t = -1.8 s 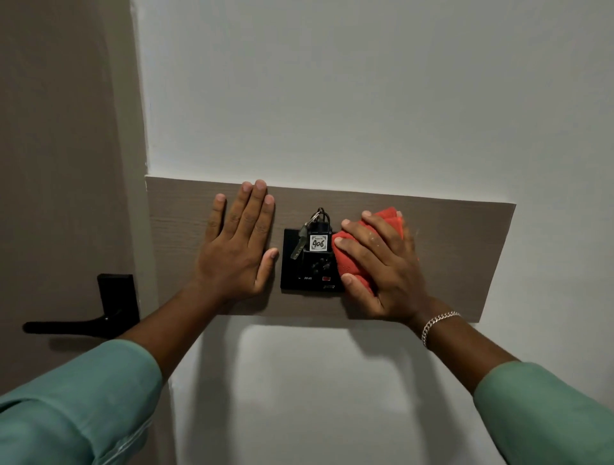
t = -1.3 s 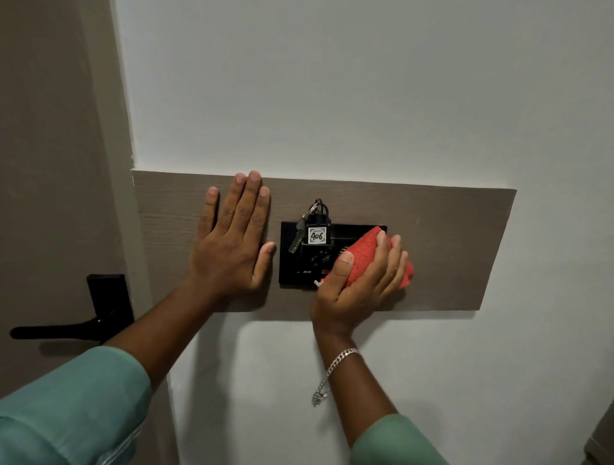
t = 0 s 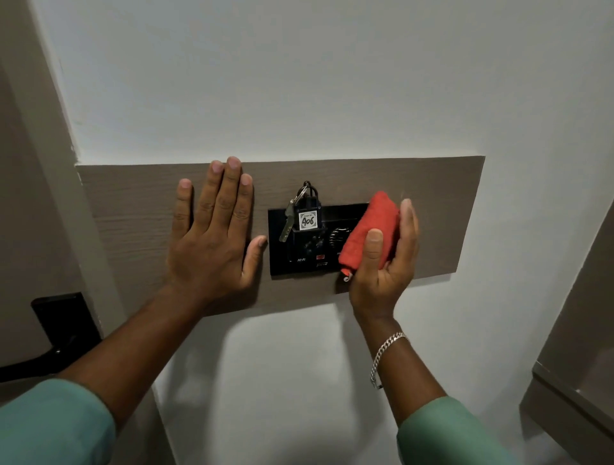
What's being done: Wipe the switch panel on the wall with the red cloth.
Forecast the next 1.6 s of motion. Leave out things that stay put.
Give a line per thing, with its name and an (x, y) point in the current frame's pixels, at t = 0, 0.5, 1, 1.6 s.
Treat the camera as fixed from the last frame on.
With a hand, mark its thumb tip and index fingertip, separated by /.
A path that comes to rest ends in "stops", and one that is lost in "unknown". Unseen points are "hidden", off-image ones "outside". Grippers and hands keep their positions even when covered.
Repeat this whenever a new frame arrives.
red cloth: (370, 233) (317, 236) (327, 241) (361, 260)
left hand: (259, 228)/(239, 169) (258, 229)/(240, 171) (257, 233)/(241, 173) (364, 278)/(345, 266)
right hand: (381, 229)/(406, 201) (290, 241)/(320, 204) (300, 247)/(333, 206) (351, 284)/(358, 237)

